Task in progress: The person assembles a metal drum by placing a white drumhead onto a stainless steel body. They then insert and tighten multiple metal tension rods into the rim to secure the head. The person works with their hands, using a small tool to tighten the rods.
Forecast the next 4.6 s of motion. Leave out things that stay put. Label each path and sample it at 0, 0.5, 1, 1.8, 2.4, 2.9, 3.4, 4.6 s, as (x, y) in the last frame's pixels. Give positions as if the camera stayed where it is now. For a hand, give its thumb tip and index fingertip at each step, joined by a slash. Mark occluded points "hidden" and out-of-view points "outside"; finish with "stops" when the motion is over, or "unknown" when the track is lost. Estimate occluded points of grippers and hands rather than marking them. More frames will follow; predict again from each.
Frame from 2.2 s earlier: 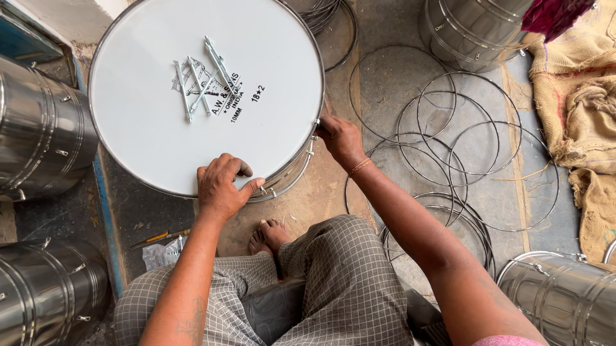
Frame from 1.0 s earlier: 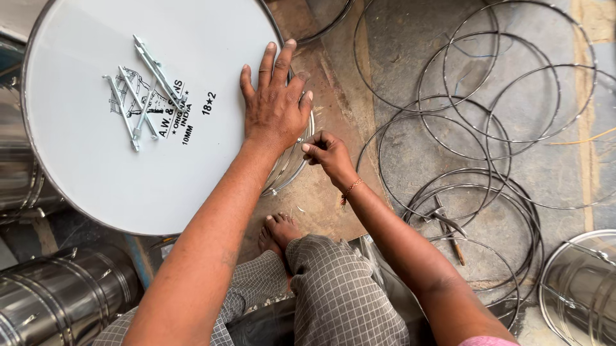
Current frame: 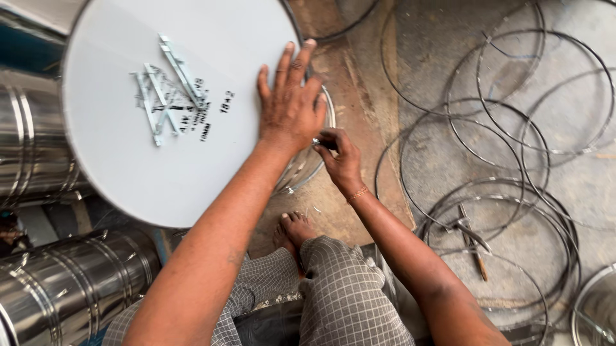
steel drum with white drumhead: (188, 104) (186, 106) (186, 108) (188, 111) (192, 110) (191, 110) (192, 99) (203, 119)
left hand: (318, 101)/(315, 92) (316, 102)/(316, 88) (313, 102)/(312, 89) (314, 103)/(314, 90) (314, 102)/(312, 94) (316, 101)/(314, 87) (312, 93)/(310, 87) (312, 113)/(300, 77)
right hand: (316, 146)/(324, 131) (315, 148)/(321, 130) (311, 151)/(319, 128) (371, 111)/(374, 92) (309, 151)/(323, 142) (315, 147)/(316, 138) (311, 143)/(314, 136) (323, 188)/(325, 164)

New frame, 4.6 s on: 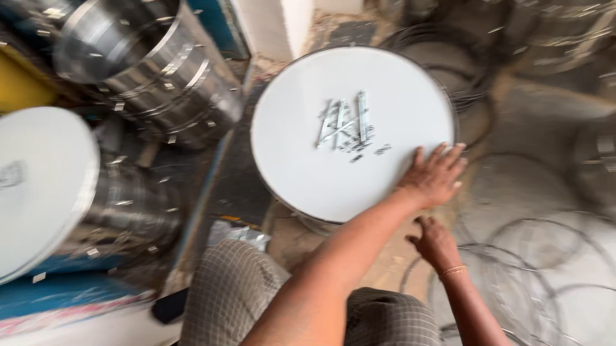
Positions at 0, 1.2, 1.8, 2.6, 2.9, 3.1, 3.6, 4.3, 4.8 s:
steel drum with white drumhead: (352, 136) (368, 131) stops
metal tension rod: (361, 117) (353, 111) (353, 141) (347, 137) (356, 147) (365, 153) (362, 156) (359, 155) (373, 167)
left hand: (456, 184)/(462, 160) (346, 113)/(344, 118) (362, 150)/(355, 148) (359, 147)/(353, 147) (365, 155)/(357, 155) (369, 165)/(361, 162) (369, 166)/(359, 162) (366, 168)/(356, 165) (368, 184)/(362, 174)
right hand: (407, 236)/(417, 221) (350, 204)/(358, 194) (357, 175)/(367, 153) (364, 179)/(369, 155) (361, 174)/(364, 161) (355, 184)/(373, 183) (354, 181)/(361, 177) (350, 185)/(361, 182) (369, 171)/(369, 171)

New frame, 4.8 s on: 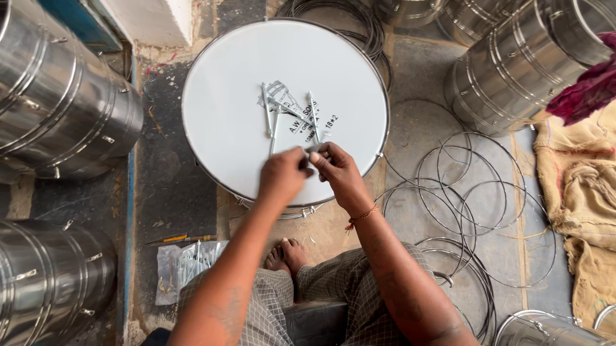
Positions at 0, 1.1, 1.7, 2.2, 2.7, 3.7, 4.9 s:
steel drum with white drumhead: (285, 115) (273, 108) (285, 94) (287, 99) (285, 98) (284, 98) (271, 99)
metal tension rod: (311, 150) (385, 92) (416, 94) (396, 153) (389, 146) (381, 131) hidden
left hand: (312, 168)/(302, 161) (194, 155)/(195, 162) (337, 177)/(344, 191) (369, 179)/(376, 137) (360, 160)/(376, 134) (355, 163)/(376, 134) (385, 135)/(385, 133)
right hand: (311, 155)/(310, 155) (377, 102)/(380, 101) (408, 101)/(405, 108) (394, 151)/(401, 150) (382, 144)/(389, 142) (373, 135)/(381, 135) (373, 160)/(366, 153)

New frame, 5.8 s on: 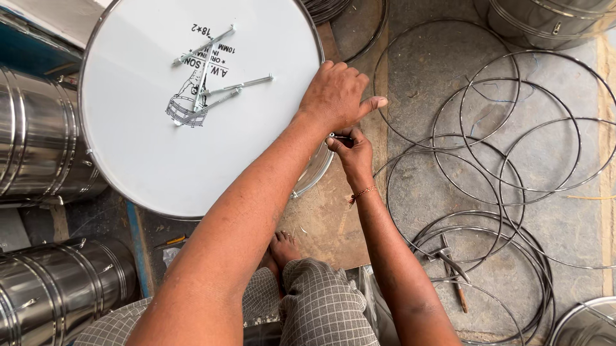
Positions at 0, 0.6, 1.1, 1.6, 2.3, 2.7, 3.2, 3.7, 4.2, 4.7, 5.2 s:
steel drum with white drumhead: (204, 101) (211, 94) (218, 91) (224, 88) (215, 112) (211, 111) (212, 116) (211, 110) (210, 114) (203, 109) (207, 113)
right hand: (329, 139)/(334, 133) (345, 127)/(345, 132) unknown

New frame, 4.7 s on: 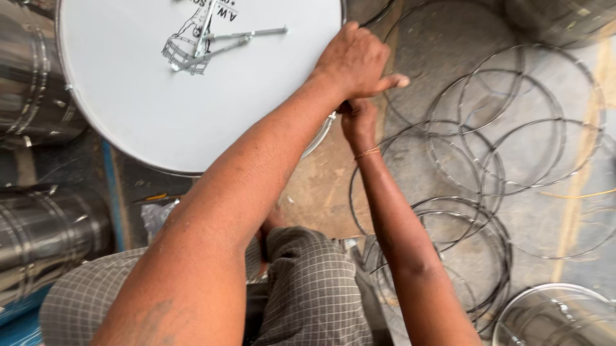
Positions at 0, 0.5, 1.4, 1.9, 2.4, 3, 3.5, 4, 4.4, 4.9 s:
steel drum with white drumhead: (200, 56) (203, 63) (203, 74) (203, 74) (203, 74) (203, 74) (203, 74) (203, 74) (203, 74) (211, 70)
metal tension rod: (211, 54) (211, 54) (209, 104) (146, 135) (124, 126) (145, 136) (144, 141) (118, 137) (107, 141) (277, 117)
left hand: (404, 90)/(366, 69) (403, 94)/(364, 79) (203, 133)/(201, 132) (182, 124)/(181, 127) (165, 112)/(164, 119) (178, 124)/(174, 132) (175, 129)/(170, 131) (157, 124)/(155, 130) (143, 124)/(142, 130) (127, 107)/(105, 108)
right hand: (342, 109)/(340, 104) (345, 114)/(341, 112) (253, 94)/(256, 89) (200, 156)/(210, 138) (203, 159)/(193, 138) (207, 160)/(212, 150) (204, 170)/(219, 155) (178, 170)/(192, 156) (191, 163)/(202, 151) (292, 123)/(298, 131)

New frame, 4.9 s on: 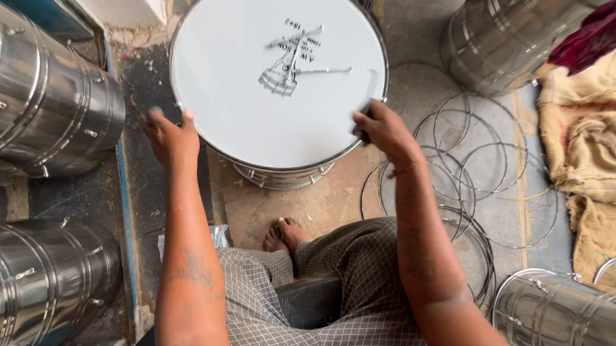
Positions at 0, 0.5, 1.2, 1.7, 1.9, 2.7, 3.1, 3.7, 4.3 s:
steel drum with white drumhead: (279, 79) (274, 79) (267, 66) (267, 65) (274, 61) (287, 57) (297, 58) stops
metal tension rod: (369, 101) (387, 99) (367, 124) (347, 130) (343, 131) hidden hidden hidden hidden
left hand: (187, 111)/(163, 112) (212, 142)/(217, 155) (329, 137)/(319, 138) (331, 134)/(321, 136) (350, 111)/(340, 113) (401, 121)/(376, 92) (399, 119)/(374, 93) stops
right hand: (355, 115)/(355, 123) (370, 109)/(374, 114) (360, 128)/(367, 127) (342, 136)/(349, 128) (341, 143)/(351, 136) (337, 147)/(341, 140) (336, 143)/(343, 137) (340, 140)/(347, 133) (344, 135)/(353, 123)

